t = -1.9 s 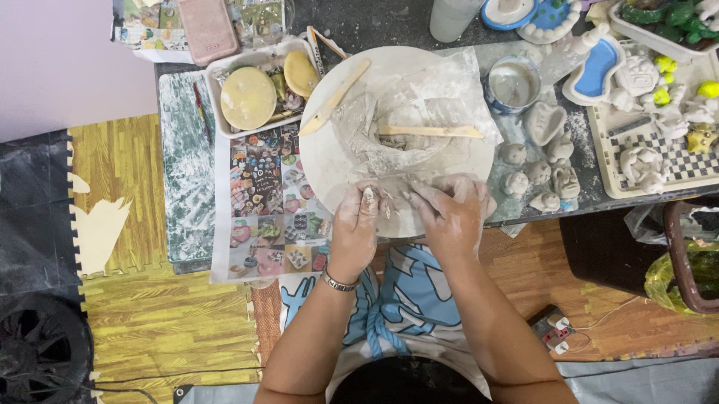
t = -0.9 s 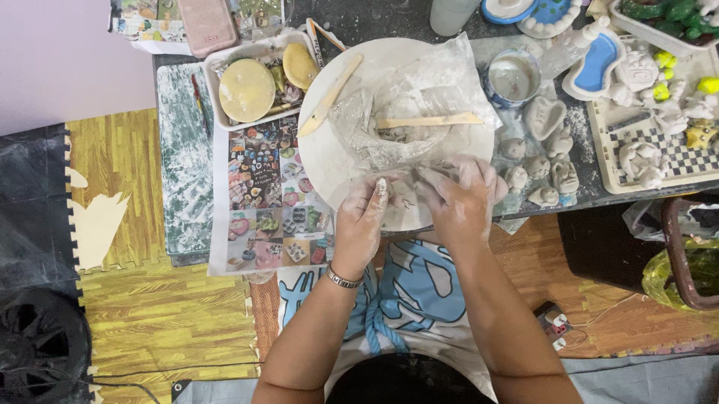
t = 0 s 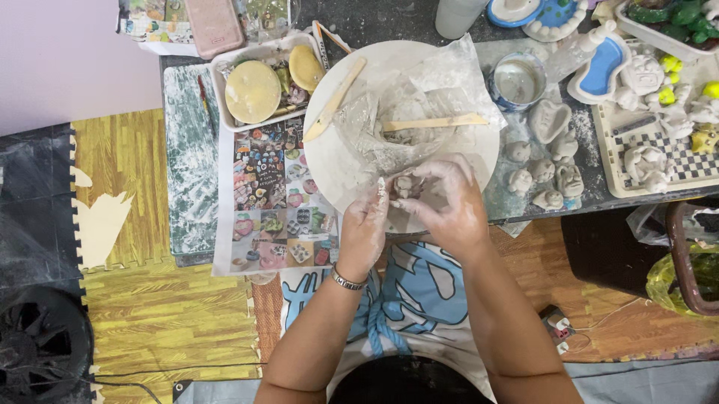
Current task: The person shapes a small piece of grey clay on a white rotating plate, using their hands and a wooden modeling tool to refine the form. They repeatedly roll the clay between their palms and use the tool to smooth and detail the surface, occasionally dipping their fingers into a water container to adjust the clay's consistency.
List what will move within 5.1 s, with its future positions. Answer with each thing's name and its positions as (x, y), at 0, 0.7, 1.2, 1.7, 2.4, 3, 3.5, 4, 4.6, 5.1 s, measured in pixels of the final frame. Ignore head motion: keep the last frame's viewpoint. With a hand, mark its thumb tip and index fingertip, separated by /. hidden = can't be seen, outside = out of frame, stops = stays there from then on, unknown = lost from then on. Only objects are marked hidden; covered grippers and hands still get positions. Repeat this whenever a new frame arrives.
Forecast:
small lump of grey clay: (404, 186) (402, 199) (403, 200) (404, 201) hidden hidden outside outside outside outside
left hand: (387, 193)/(401, 181) (408, 201)/(412, 193) (407, 199)/(411, 193) (395, 193)/(408, 194) (407, 221)/(415, 192) (410, 221)/(412, 188) (409, 221)/(413, 188) (407, 224)/(412, 194) stops
right hand: (402, 204)/(420, 170) (413, 203)/(406, 187) (407, 203)/(405, 180) (411, 207)/(403, 178) (471, 104)/(471, 85) outside outside outside outside outside

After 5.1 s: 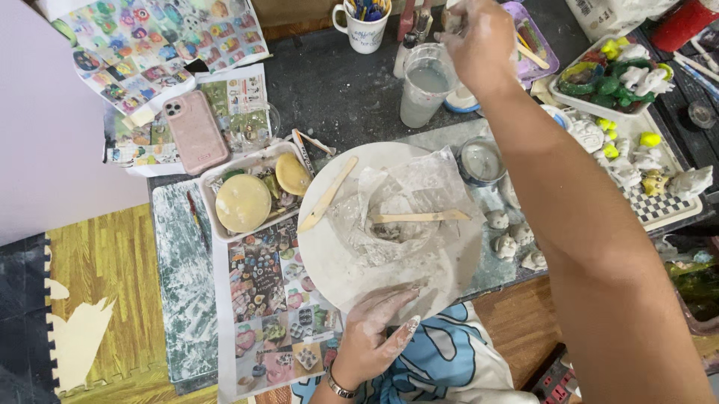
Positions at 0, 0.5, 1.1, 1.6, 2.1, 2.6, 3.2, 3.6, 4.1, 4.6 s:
small lump of grey clay: (454, 22) (447, 68) (406, 297) (398, 294) (395, 305) (392, 314) (390, 314) (389, 302) stops
flat wooden modeling tool with clay-stained tip: (419, 218) (419, 218) (419, 218) (419, 218) (419, 218) (419, 218) (385, 229) (385, 233) (385, 238) (384, 243)
left hand: (414, 325)/(413, 292) (395, 301)/(413, 291) (394, 290)/(411, 289) (392, 285)/(406, 286) (402, 299)/(413, 301) (383, 288)/(391, 301) (377, 288)/(389, 305) (377, 277)/(385, 286) (381, 270)/(387, 268) (383, 269)/(384, 285)
right hand: (447, 38)/(458, 18) (425, 86)/(438, 71) (406, 307)/(402, 286) (407, 293)/(400, 282) (410, 308)/(400, 287) (423, 245)/(430, 240) (380, 235)/(391, 224) (378, 240)/(389, 237) (380, 253)/(388, 242) (379, 253)/(385, 245)

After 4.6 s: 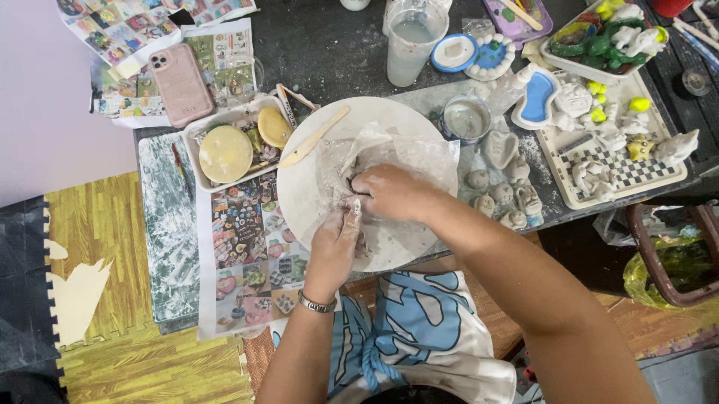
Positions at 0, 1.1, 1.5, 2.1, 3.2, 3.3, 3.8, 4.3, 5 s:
small lump of grey clay: (362, 244) (364, 246) (370, 248) (365, 243) (366, 247) (366, 249) (359, 244) (357, 239) (354, 225)
flat wooden modeling tool with clay-stained tip: (363, 192) hidden hidden hidden hidden hidden hidden (369, 189) (388, 182)
left hand: (356, 209)/(359, 227) (360, 211)/(363, 225) (371, 214)/(357, 223) (359, 208)/(364, 227) (363, 214)/(367, 223) (363, 214)/(366, 225) (353, 210)/(361, 225) (348, 209)/(360, 227) (338, 207)/(352, 198)
right hand: (357, 200)/(364, 194) (349, 197)/(366, 193) (354, 199)/(369, 196) (362, 201)/(362, 194) (352, 201)/(362, 194) (356, 200)/(363, 196) (360, 188)/(359, 184) (370, 166)/(365, 156) (359, 205)/(352, 190)

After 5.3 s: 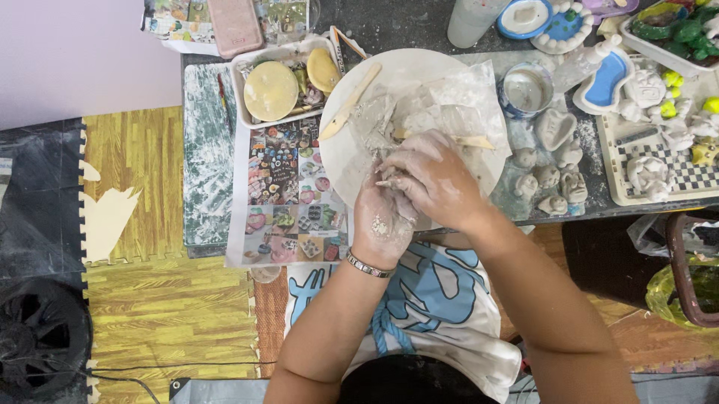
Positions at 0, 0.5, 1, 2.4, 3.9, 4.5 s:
left hand: (376, 164)/(396, 155) (374, 166)/(401, 157) (385, 171)/(414, 160) (377, 176)/(411, 161) (384, 177)/(405, 169) (379, 180)/(408, 181)
right hand: (395, 184)/(390, 164) (404, 200)/(397, 173) (403, 199)/(405, 163) (406, 217)/(402, 179) (404, 201)/(398, 177) (398, 201)/(393, 184)

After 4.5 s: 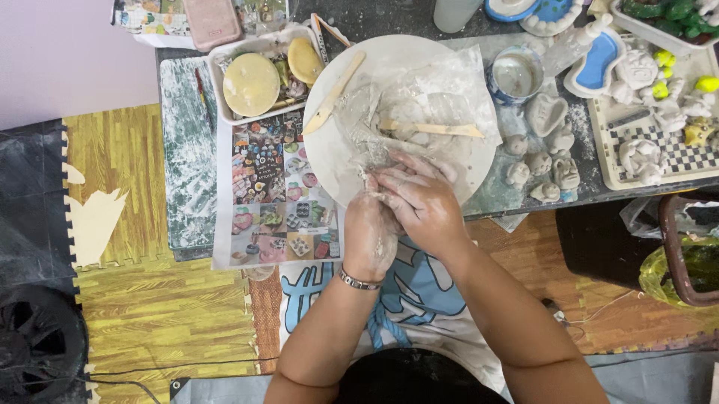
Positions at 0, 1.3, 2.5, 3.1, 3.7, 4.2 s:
left hand: (367, 176)/(397, 176) (456, 238)/(424, 150) (350, 176)/(363, 112) (336, 149)/(358, 80) (362, 186)/(357, 113) (406, 167)/(380, 109)
right hand: (386, 198)/(381, 179) (438, 173)/(407, 156) (376, 242)/(409, 162) (369, 241)/(390, 162) (398, 213)/(406, 114) (438, 238)/(473, 120)

